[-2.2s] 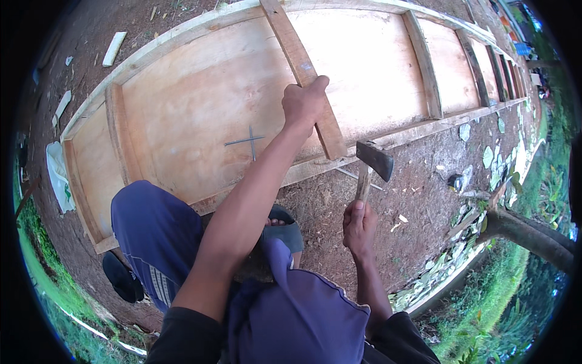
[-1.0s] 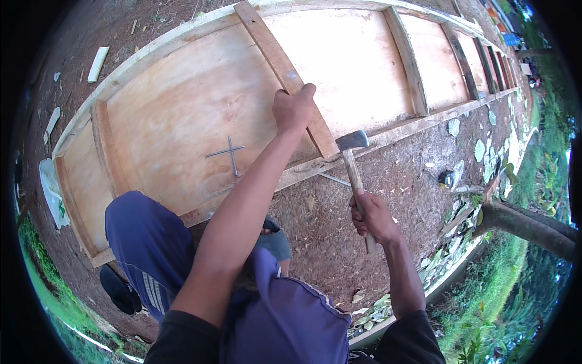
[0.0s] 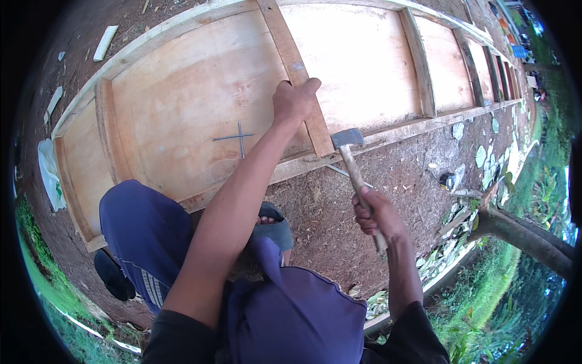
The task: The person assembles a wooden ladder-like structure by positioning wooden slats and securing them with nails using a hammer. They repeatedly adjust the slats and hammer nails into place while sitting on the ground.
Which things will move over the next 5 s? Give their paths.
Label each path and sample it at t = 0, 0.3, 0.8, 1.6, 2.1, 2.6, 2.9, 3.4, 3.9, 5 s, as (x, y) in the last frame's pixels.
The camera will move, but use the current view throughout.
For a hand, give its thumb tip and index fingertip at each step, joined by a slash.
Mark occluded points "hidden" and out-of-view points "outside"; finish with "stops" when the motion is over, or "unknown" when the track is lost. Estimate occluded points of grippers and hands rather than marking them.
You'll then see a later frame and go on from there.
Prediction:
wooden-handled hatchet hammer: (353, 169) (473, 178) (403, 187) (379, 166) (396, 150) (453, 146) (352, 166) (545, 65) (375, 29) (319, 46)
reddish wooden slat: (298, 71) (302, 71) (314, 72) (308, 71) (308, 73) (305, 71) (301, 70) (302, 66) (301, 67) (297, 70)
left hand: (320, 87)/(298, 96) (323, 87)/(301, 94) (334, 81)/(312, 92) (334, 84)/(310, 89) (331, 86)/(309, 92) (329, 85)/(310, 91) (326, 87)/(305, 94) (324, 91)/(303, 95) (326, 92)/(310, 101) (305, 95)/(295, 105)
right hand: (384, 183)/(376, 195) (466, 190)/(453, 192) (372, 219)/(365, 217) (386, 190)/(374, 199) (414, 166)/(407, 179) (456, 157)/(451, 166) (402, 164)/(395, 172) (541, 61)/(527, 56) (391, 62)/(387, 77) (342, 77)/(349, 89)

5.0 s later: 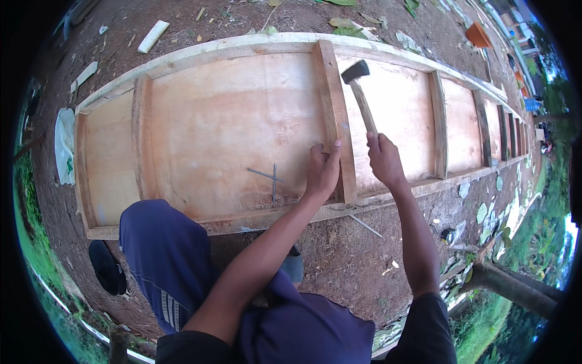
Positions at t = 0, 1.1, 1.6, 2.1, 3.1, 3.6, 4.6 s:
wooden-handled hatchet hammer: (361, 98) (379, 195) (399, 57) (414, 105) (341, 84) (348, 89) (474, 215)
reddish wooden slat: (338, 118) (335, 121) (341, 120) (334, 119) (325, 117) stops
left hand: (344, 145)/(328, 150) (334, 147)/(308, 147) (359, 164)/(337, 170) (352, 165)/(332, 169) (347, 161)/(331, 168) (348, 166)/(331, 170) (346, 128)/(321, 140)
right hand: (377, 132)/(379, 143) (389, 230)/(384, 242) (385, 98)/(392, 108) (397, 106)/(389, 109) (377, 91)/(373, 104) (362, 109)/(357, 124) (474, 224)/(467, 228)

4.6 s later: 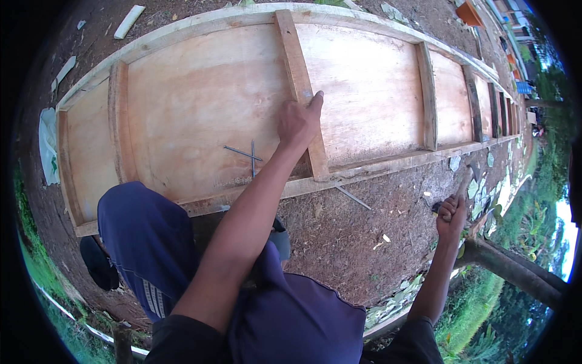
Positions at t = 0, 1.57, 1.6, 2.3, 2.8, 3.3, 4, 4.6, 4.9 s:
wooden-handled hatchet hammer: (463, 187) (332, 54) (350, 62) (399, 179) (458, 194) (437, 291) (491, 88) (328, 164) (483, 48)
reddish wooden slat: (303, 91) (290, 97) (290, 96) (293, 92) (293, 93) (297, 93) (292, 89) stops
left hand: (323, 97)/(298, 112) (315, 118)/(294, 135) (313, 115)/(293, 134) (309, 96)/(296, 123) (310, 90)/(279, 92) (314, 89)/(281, 72) (318, 136)/(285, 117) (302, 127)/(287, 113) (316, 143)/(285, 115)
right hand: (463, 196)/(456, 200) (347, 105)/(343, 115) (357, 118)/(347, 127) (387, 214)/(371, 222) (417, 235)/(399, 223) (373, 271)/(362, 252) (397, 55)/(371, 47) (341, 183)/(334, 201) (444, 77)/(404, 78)

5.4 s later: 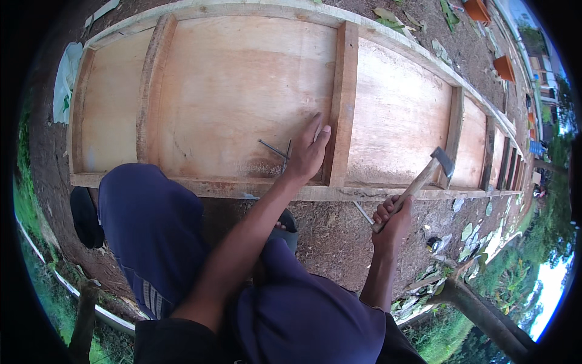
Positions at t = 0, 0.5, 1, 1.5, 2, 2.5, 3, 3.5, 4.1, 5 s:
wooden-handled hatchet hammer: (424, 177) (418, 276) (347, 211) (392, 297) (337, 214) (335, 182) (363, 65) (377, 77) (368, 94) (367, 132)
long steel nail: (274, 149) (274, 149) (274, 149) (274, 149) (274, 149) (274, 149) (274, 149) (274, 149) (274, 149) (297, 144)
left hand: (328, 127)/(319, 114) (346, 130)/(338, 111) (339, 140)/(331, 114) (335, 144)/(325, 119) (333, 146)/(325, 123) (314, 146)/(311, 130) (286, 159)/(292, 140) (280, 160)/(287, 145) (281, 160)/(289, 151) (270, 135)/(272, 134)
right hand: (411, 197)/(393, 201) (375, 265)/(375, 247) (334, 244)/(337, 247) (344, 255)/(342, 253) (328, 240)/(329, 242) (331, 219)/(333, 226) (361, 99)/(362, 115) (379, 107)/(373, 123) (375, 111)/(365, 125) (372, 162)/(363, 177)

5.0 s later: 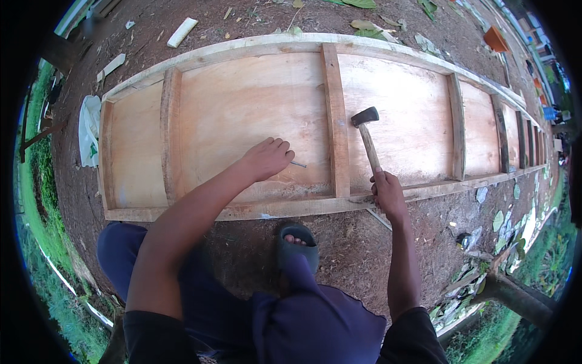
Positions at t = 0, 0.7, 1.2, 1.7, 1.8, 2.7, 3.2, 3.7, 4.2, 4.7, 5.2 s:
wooden-handled hatchet hammer: (368, 141) (377, 204) (378, 183) (372, 231) (372, 251) (347, 274) (323, 255) (323, 262) (324, 256) (317, 280) (320, 336)
long steel nail: hidden (327, 218) (332, 203) (369, 197) (377, 205) (350, 221) (343, 224) (341, 222) (341, 221) (344, 216) (344, 216)
long steel nail: (296, 164) (340, 219) (349, 192) (402, 200) (412, 216) (369, 246) (363, 249) (362, 248) (362, 248) (382, 160) (371, 140)
left hand: (280, 162)/(282, 160) (315, 222)/(316, 218) (329, 221)/(332, 219) (348, 200)/(345, 197) (356, 208)/(353, 206) (343, 210)/(345, 209) (338, 208)/(338, 205) (338, 207)/(337, 206) (339, 206)/(338, 204) (367, 135)/(367, 130) (357, 120)/(347, 114)
right hand: (378, 168)/(374, 185) (330, 225)/(330, 231) (339, 205)/(334, 214) (343, 247)/(336, 253) (339, 267)/(331, 271) (329, 280)/(319, 272) (299, 258)/(290, 248) (300, 264)/(287, 254) (298, 261)/(285, 255) (291, 284)/(281, 276) (308, 335)/(302, 327)

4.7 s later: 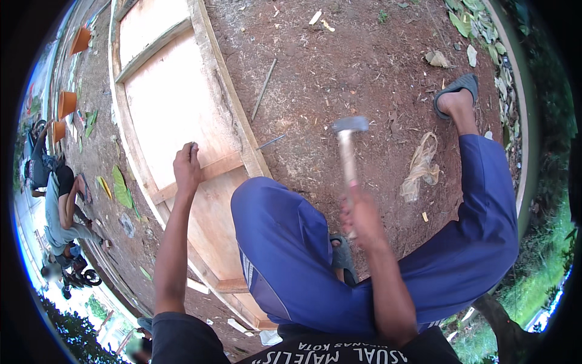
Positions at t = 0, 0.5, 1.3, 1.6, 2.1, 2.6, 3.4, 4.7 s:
wooden-handled hatchet hammer: (347, 153) (429, 138) (403, 133) (281, 168) (314, 167) (391, 141) (314, 147) (367, 147)
long steel nail: (193, 146) (189, 157) stops
left hand: (194, 147)/(193, 145) (190, 157)/(192, 163) (190, 154)/(193, 162) (188, 157)/(191, 163) (190, 154)/(193, 161) (189, 157)/(192, 164) (191, 155)/(193, 161) (190, 161)/(192, 165)
right hand: (351, 186)/(342, 200) (427, 156)/(412, 167) (404, 166)/(390, 181) (415, 174)/(395, 178) (325, 198)/(317, 210) (391, 170)/(380, 184) (361, 170)/(348, 186) (408, 163)/(387, 168)

